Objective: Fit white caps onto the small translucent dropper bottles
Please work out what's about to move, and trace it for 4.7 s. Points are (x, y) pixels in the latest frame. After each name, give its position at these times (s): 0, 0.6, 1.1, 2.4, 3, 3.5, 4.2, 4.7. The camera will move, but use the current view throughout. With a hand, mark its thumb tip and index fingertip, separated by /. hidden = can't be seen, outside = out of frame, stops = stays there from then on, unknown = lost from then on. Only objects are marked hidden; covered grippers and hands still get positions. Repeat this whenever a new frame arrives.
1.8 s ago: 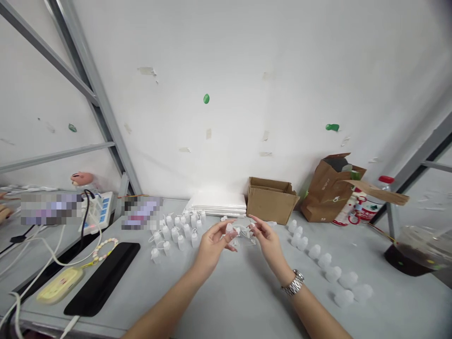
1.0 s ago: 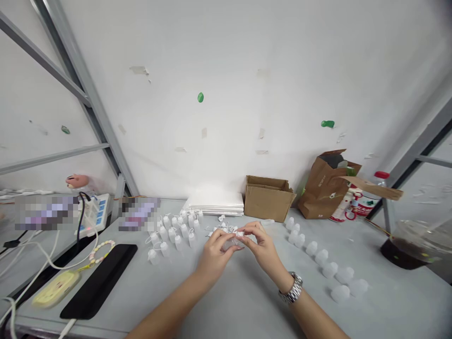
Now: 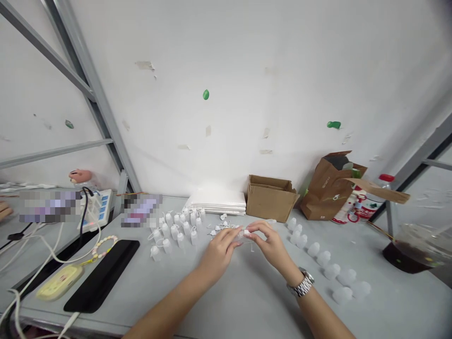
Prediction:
left hand: (235, 241)/(243, 227) (241, 247)/(244, 232) (241, 245)/(246, 235) (237, 243)/(239, 224) (241, 239)/(240, 224) (239, 240)/(240, 228) (243, 241)/(238, 224) (240, 233)/(244, 228)
right hand: (247, 232)/(246, 233) (251, 227)/(251, 229) (252, 226)/(251, 229) (247, 238)/(248, 242) (249, 239)/(249, 241) (247, 234)/(250, 240) (248, 232)/(250, 239) (249, 232)/(247, 233)

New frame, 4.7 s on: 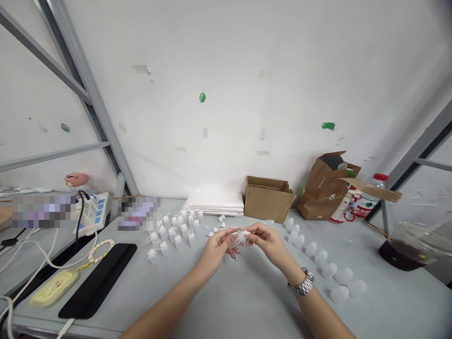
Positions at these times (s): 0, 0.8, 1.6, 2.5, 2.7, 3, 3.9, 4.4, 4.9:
right hand: (246, 233)/(245, 234) (243, 235)/(244, 241) (255, 223)/(252, 224) (251, 225)/(249, 232) (251, 226)/(249, 230) (250, 226)/(249, 231) (249, 226)/(248, 230) (248, 227)/(247, 234) (249, 228)/(248, 234)

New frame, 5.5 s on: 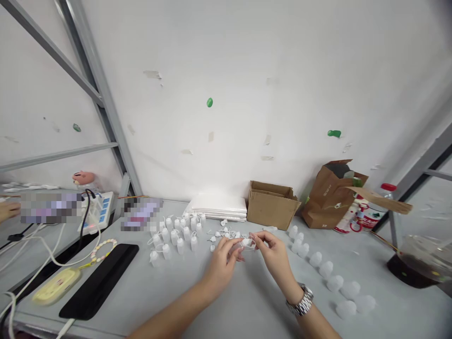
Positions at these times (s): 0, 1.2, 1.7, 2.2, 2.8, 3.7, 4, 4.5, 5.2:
small translucent dropper bottle: (240, 244) (212, 217) stops
white tethered cap: (246, 242) (212, 211) stops
small translucent dropper bottle: (270, 229) (270, 229) (269, 229) (262, 225) (240, 235) (240, 237) (238, 241) stops
left hand: (240, 245)/(244, 239) (247, 272)/(242, 275) (234, 248)/(237, 249) (233, 248)/(240, 247) (227, 231)/(229, 228) (230, 232)/(233, 229) (230, 230)/(237, 231) stops
right hand: (253, 233)/(252, 242) (217, 207)/(215, 206) (274, 227)/(267, 229) (260, 226)/(259, 219) (244, 238)/(243, 234) (239, 240)/(241, 241) (237, 244)/(239, 243) (236, 246)/(238, 244) (235, 245)/(236, 249)

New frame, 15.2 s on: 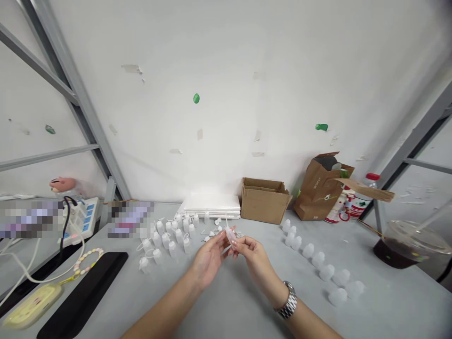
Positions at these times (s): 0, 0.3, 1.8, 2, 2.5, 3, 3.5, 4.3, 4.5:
left hand: (223, 232)/(234, 228) (226, 232)/(231, 230) (228, 237)/(231, 225) (229, 237)/(229, 222) (225, 237)/(232, 225) (224, 237)/(232, 227) (225, 245)/(234, 228) (223, 236)/(232, 229) (224, 237)/(234, 229)
right hand: (233, 241)/(233, 250) (228, 247)/(230, 242) (229, 245)/(229, 242) (229, 247)/(230, 243) (227, 248)/(227, 245) (227, 248)/(228, 246) (228, 247)/(227, 247) (230, 249)/(230, 247) (231, 251)/(230, 249)

